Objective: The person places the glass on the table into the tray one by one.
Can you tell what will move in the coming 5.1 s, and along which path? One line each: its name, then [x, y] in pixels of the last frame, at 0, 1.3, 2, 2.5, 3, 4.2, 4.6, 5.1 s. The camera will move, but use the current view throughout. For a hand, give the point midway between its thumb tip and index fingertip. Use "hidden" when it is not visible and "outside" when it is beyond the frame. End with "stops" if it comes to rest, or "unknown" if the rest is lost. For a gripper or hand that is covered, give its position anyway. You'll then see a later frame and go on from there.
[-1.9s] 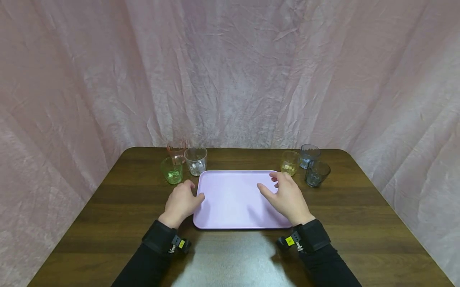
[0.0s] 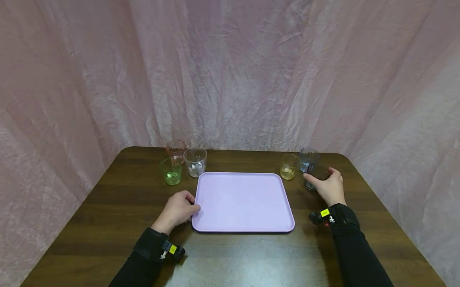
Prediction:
dark gray glass: [316, 177] [317, 177] [318, 170] [314, 162] [309, 156] [277, 152] [269, 154] [261, 157]
right hand: [316, 170] [313, 174] [315, 167] [311, 159] [304, 154] [272, 152] [264, 154] [256, 157]

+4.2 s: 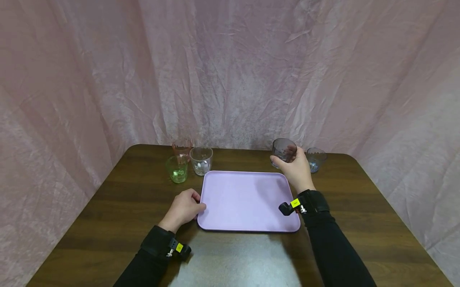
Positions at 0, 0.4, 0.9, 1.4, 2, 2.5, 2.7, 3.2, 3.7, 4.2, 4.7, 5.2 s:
dark gray glass: [283, 152] [275, 154] [268, 157] [262, 161] [254, 165] [243, 169] [240, 170] [233, 173] [227, 174] [222, 174] stops
right hand: [278, 152] [270, 153] [262, 157] [257, 161] [249, 165] [240, 169] [237, 170] [230, 172] [223, 174] [219, 174] stops

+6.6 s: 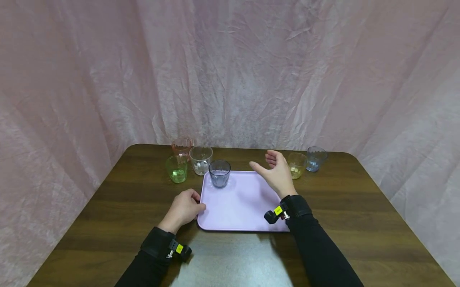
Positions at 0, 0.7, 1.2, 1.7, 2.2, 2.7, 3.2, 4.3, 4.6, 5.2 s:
yellow glass: [296, 166] [296, 166] [296, 166] [296, 166] [295, 165] [295, 166] [295, 166] [296, 160] [295, 157] [289, 153]
right hand: [258, 157] [293, 150] [301, 156] [298, 160] [294, 161] [293, 162] [293, 162] [294, 156] [293, 154] [287, 150]

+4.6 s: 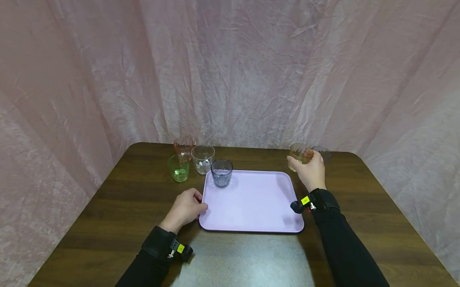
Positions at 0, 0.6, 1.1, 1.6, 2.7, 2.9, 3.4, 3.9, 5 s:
yellow glass: [299, 157] [293, 153] [287, 153] [277, 154] [263, 162] [261, 163] [257, 165] [254, 169] [249, 173]
right hand: [296, 154] [291, 150] [283, 149] [274, 150] [259, 158] [258, 159] [254, 163] [250, 167] [246, 171]

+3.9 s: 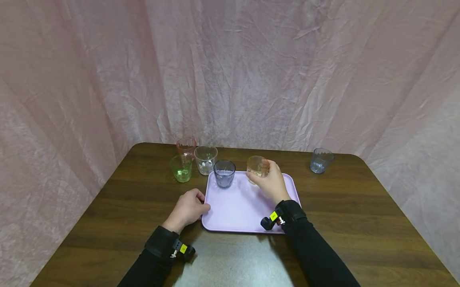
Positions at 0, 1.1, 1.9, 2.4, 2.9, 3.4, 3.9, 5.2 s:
right hand: [253, 168] [248, 172] [249, 172] [251, 168] [255, 161] [262, 155] [272, 151] [312, 161]

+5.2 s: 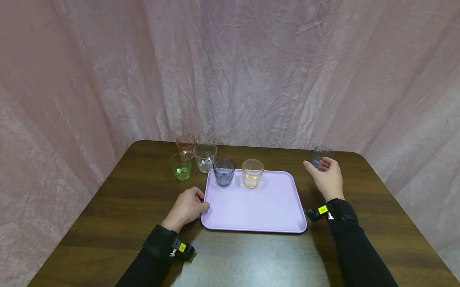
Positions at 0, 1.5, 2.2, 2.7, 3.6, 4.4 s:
right hand: [313, 159] [323, 156] [321, 157] [321, 157] [323, 156] [324, 150]

